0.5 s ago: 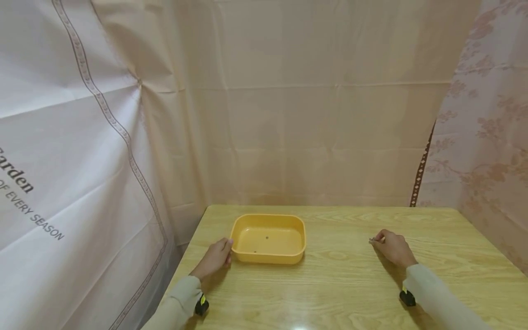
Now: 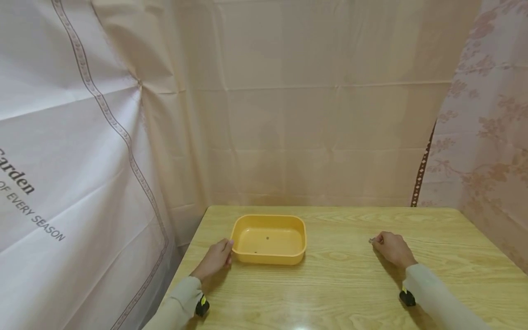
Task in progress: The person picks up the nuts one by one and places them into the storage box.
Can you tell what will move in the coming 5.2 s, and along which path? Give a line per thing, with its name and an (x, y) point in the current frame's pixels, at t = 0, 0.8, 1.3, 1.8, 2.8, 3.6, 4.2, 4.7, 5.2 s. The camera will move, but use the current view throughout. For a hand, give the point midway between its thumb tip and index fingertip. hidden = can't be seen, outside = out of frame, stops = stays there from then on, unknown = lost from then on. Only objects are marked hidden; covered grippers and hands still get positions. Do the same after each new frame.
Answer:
small metal nut: hidden (376, 241) (376, 241) (372, 242) (360, 243) (352, 242) (345, 242) (340, 243) (334, 244)
right hand: (376, 243) (379, 245) (378, 244) (373, 243) (361, 242) (353, 242) (345, 241) (341, 243) (335, 244)

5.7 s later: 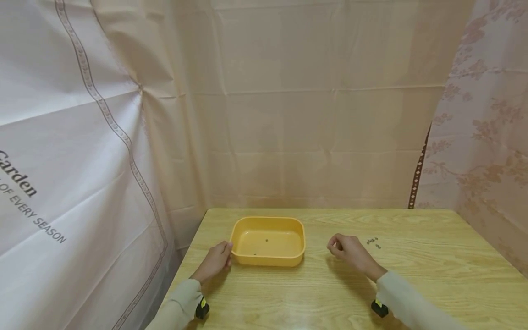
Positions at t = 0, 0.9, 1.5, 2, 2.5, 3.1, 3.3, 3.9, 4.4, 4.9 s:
small metal nut: (328, 247) (323, 249) (316, 249) (312, 250) (307, 251) (303, 250) (302, 249) (277, 247) stops
right hand: (329, 247) (324, 250) (318, 250) (312, 250) (307, 251) (303, 250) (302, 249) (301, 250) (305, 247) (320, 246)

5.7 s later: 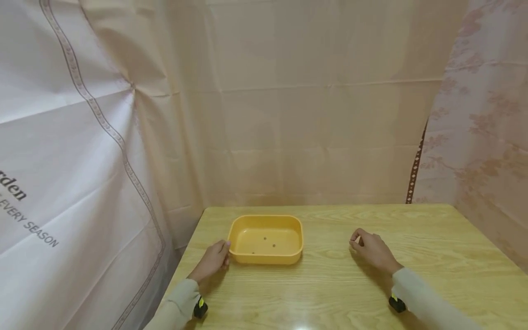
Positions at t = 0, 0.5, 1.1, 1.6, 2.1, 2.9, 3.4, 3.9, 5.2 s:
right hand: (351, 242) (366, 242) (380, 245) (384, 246) (389, 246) (395, 241) (379, 243) (377, 243) (380, 248)

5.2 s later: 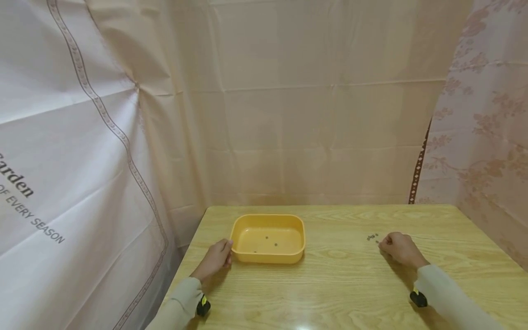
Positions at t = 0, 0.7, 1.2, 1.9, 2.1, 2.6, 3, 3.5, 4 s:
small metal nut: (380, 244) (376, 243) (369, 241) (361, 240) (358, 241) (353, 240) (349, 239) (344, 238) (336, 237)
right hand: (383, 248) (379, 243) (372, 243) (362, 241) (360, 241) (355, 241) (350, 241) (345, 238) (338, 236)

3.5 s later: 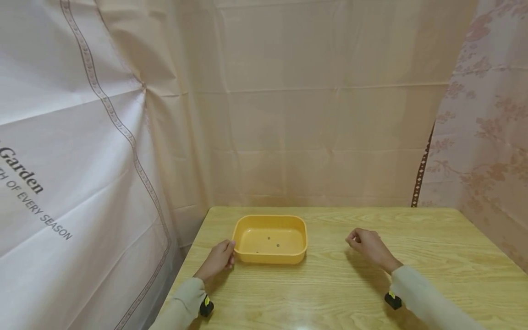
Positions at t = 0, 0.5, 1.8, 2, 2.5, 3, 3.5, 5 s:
small metal nut: (346, 239) (339, 238) (321, 238) (319, 239) (314, 241) (310, 242) (306, 243) (275, 247)
right hand: (348, 240) (341, 238) (323, 240) (321, 240) (316, 242) (312, 243) stops

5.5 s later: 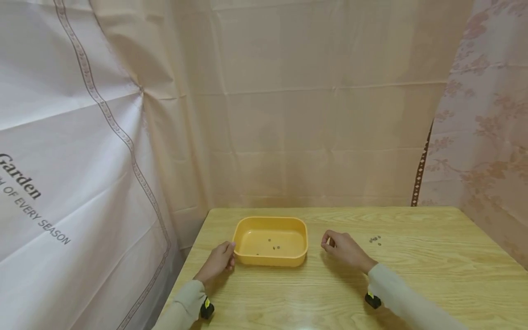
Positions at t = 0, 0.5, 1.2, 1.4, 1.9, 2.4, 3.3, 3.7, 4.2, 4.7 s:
right hand: (323, 245) (336, 244) (353, 243) (357, 243) (368, 242) (375, 243) (381, 244) (382, 250) stops

